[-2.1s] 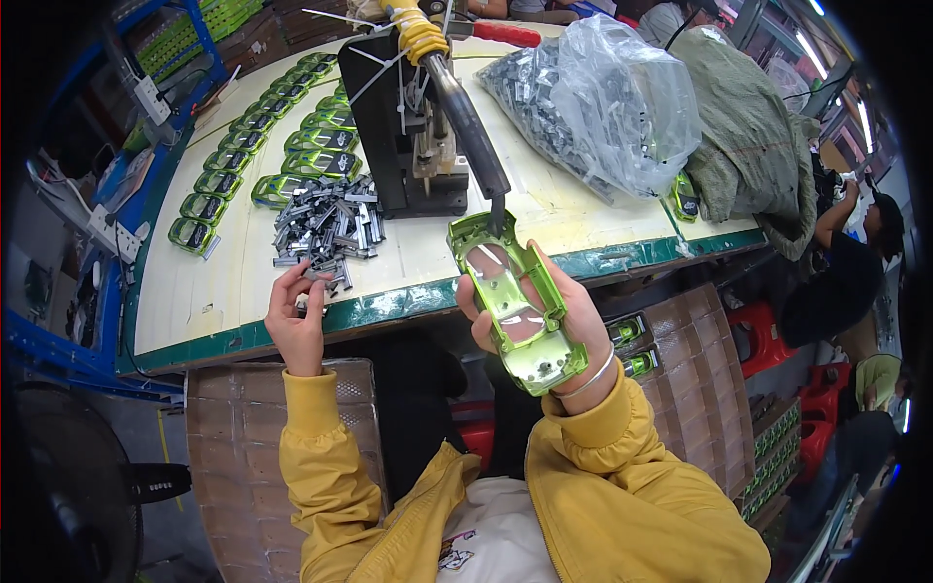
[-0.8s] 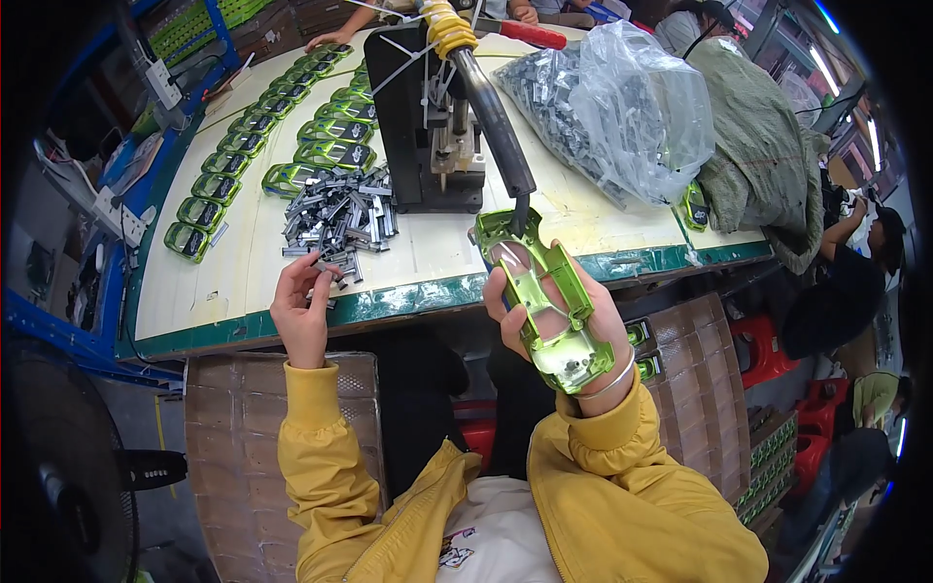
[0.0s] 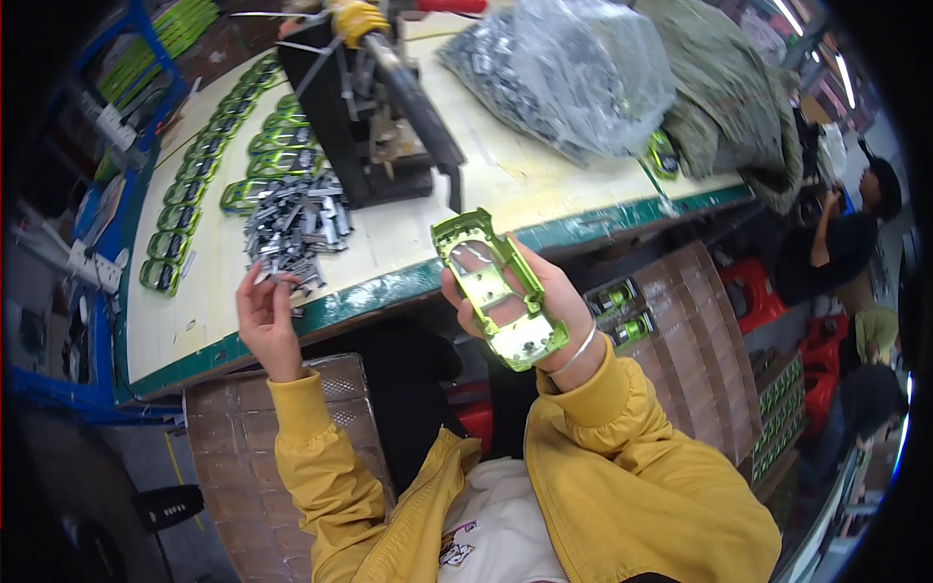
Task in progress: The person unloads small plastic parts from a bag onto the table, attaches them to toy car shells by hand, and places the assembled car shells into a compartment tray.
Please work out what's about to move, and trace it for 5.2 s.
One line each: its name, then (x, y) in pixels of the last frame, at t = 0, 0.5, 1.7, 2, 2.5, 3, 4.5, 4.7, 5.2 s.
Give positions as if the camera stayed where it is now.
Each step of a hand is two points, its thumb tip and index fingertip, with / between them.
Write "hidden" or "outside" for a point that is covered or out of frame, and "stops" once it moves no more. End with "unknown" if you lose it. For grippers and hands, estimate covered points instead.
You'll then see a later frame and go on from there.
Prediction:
green toy car shell: (499, 289) (641, 363) stops
green toy car shell: (159, 275) (159, 275) (159, 275) (200, 302) (165, 332) (172, 342) (183, 332) (183, 333) (193, 327)
green toy car shell: (168, 246) (168, 246) (196, 248) stops
small gray plastic spoiler: (281, 280) (264, 278) (166, 252) (176, 271) (183, 305) (176, 310) (195, 319) stops
left hand: (284, 284)/(265, 261) (259, 280)/(248, 265) (161, 257)/(163, 259) (175, 277)/(178, 277) (180, 305)/(187, 302) (178, 313)/(180, 311) (192, 315)/(194, 318) stops
right hand: (514, 232)/(471, 238) (651, 344)/(662, 333) (437, 364)/(418, 358) (289, 340)/(256, 325) (228, 313)/(194, 278) (234, 333)/(202, 289) stops

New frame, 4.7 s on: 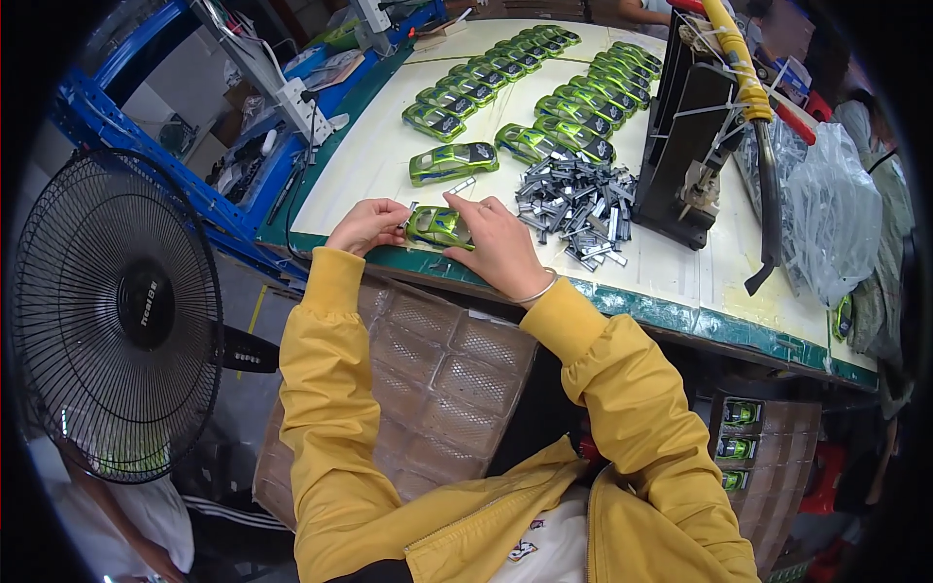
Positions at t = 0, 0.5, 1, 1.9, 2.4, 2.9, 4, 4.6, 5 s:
green toy car shell: (445, 227) (443, 227) (443, 227) (454, 221) hidden hidden (464, 233) (598, 339) (693, 345)
small gray plastic spoiler: (461, 185) (461, 185) (461, 185) (461, 185) (461, 185) (461, 185) (461, 185) (479, 184) (504, 187)
left hand: (408, 210)/(408, 214) (409, 211)/(407, 215) (412, 210)/(405, 214) (379, 208)/(374, 218) (386, 207)/(391, 218) (452, 209)/(451, 220) (395, 203)/(399, 208) (455, 191)/(454, 189) (453, 186)/(451, 185)

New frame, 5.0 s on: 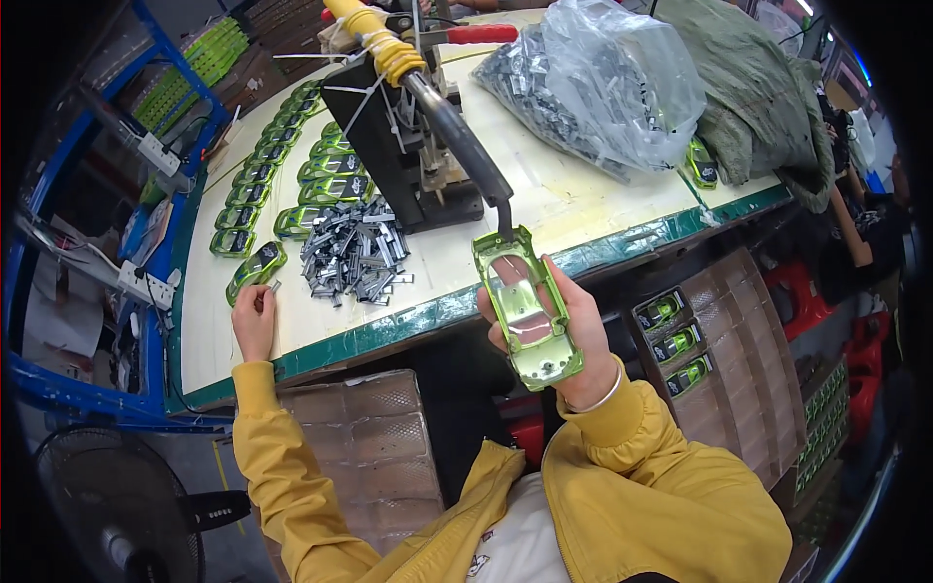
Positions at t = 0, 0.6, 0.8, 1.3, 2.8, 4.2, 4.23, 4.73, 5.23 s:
green toy car shell: (526, 308) (542, 300) (544, 300) (546, 293) (550, 297) (531, 300) (528, 300) stops
right hand: (547, 258)/(503, 256) (559, 245)/(518, 244) (563, 244)/(521, 242) (564, 239)/(522, 237) (570, 239)/(525, 238) (551, 241)/(503, 246) (548, 243)/(499, 248) (542, 248)/(492, 246) (539, 247)/(490, 246)

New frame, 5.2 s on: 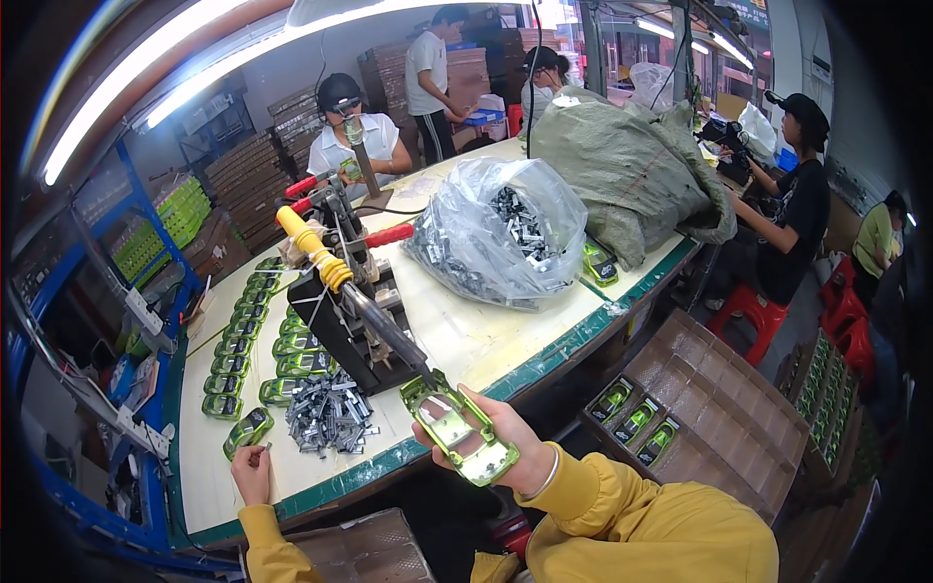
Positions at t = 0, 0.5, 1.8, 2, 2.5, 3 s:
left hand: (264, 454)/(261, 453) (240, 449)/(237, 443) unknown

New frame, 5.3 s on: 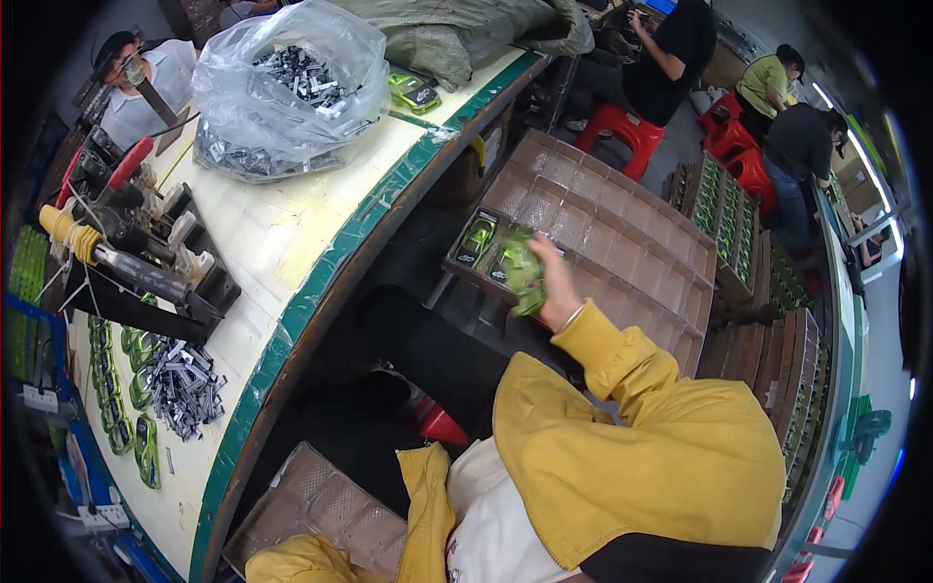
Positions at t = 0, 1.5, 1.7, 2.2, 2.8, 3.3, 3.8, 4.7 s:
green toy car shell: (523, 271) (561, 290) stops
green toy car shell: (147, 450) (352, 446) (331, 416) (318, 369) (319, 380) (322, 378) (322, 390) (331, 401)
small gray plastic spoiler: (169, 461) (169, 461) (169, 461) (164, 476) (245, 409) (243, 407) (244, 418) (250, 428)
right hand: (533, 241)/(528, 235) (337, 508)/(255, 472) (321, 474)/(256, 434) (312, 422)/(268, 378) (312, 414)/(268, 390) (310, 415)/(263, 390) (314, 430)/(248, 408) (322, 435)/(248, 430)

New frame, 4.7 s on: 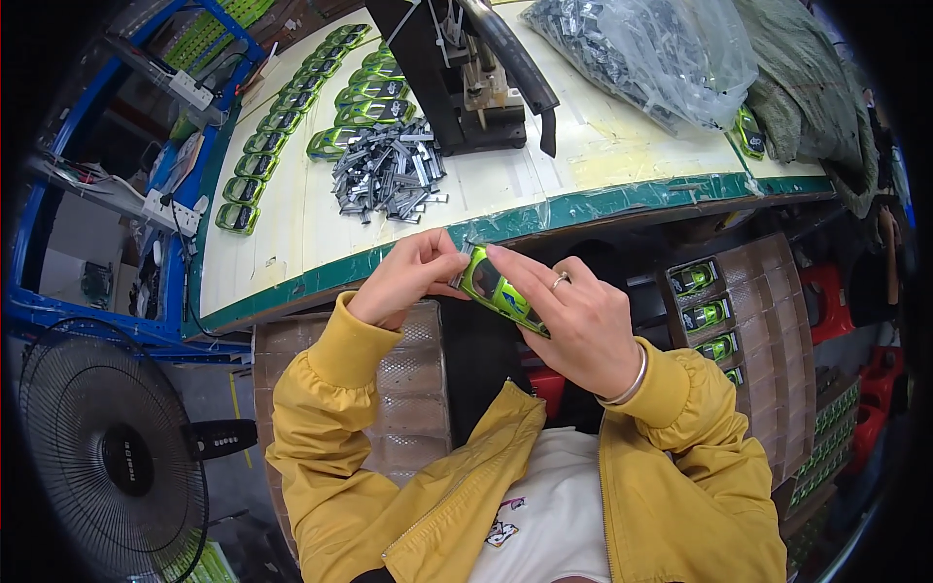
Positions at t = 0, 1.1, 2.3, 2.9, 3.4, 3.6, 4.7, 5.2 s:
green toy car shell: (503, 291) (546, 343) (582, 237) (589, 217) (597, 216) stops
left hand: (465, 255)/(454, 265) (525, 291)/(500, 273) (300, 150)/(301, 156) (312, 157)/(318, 161) (314, 156)/(319, 161) (313, 156)/(318, 161) (325, 159)/(327, 162) (328, 160)/(329, 164)
right hand: (538, 317)/(502, 255) (555, 369)/(543, 306) (608, 195)/(568, 189) (615, 173)/(578, 166) (621, 173)/(589, 164) stops

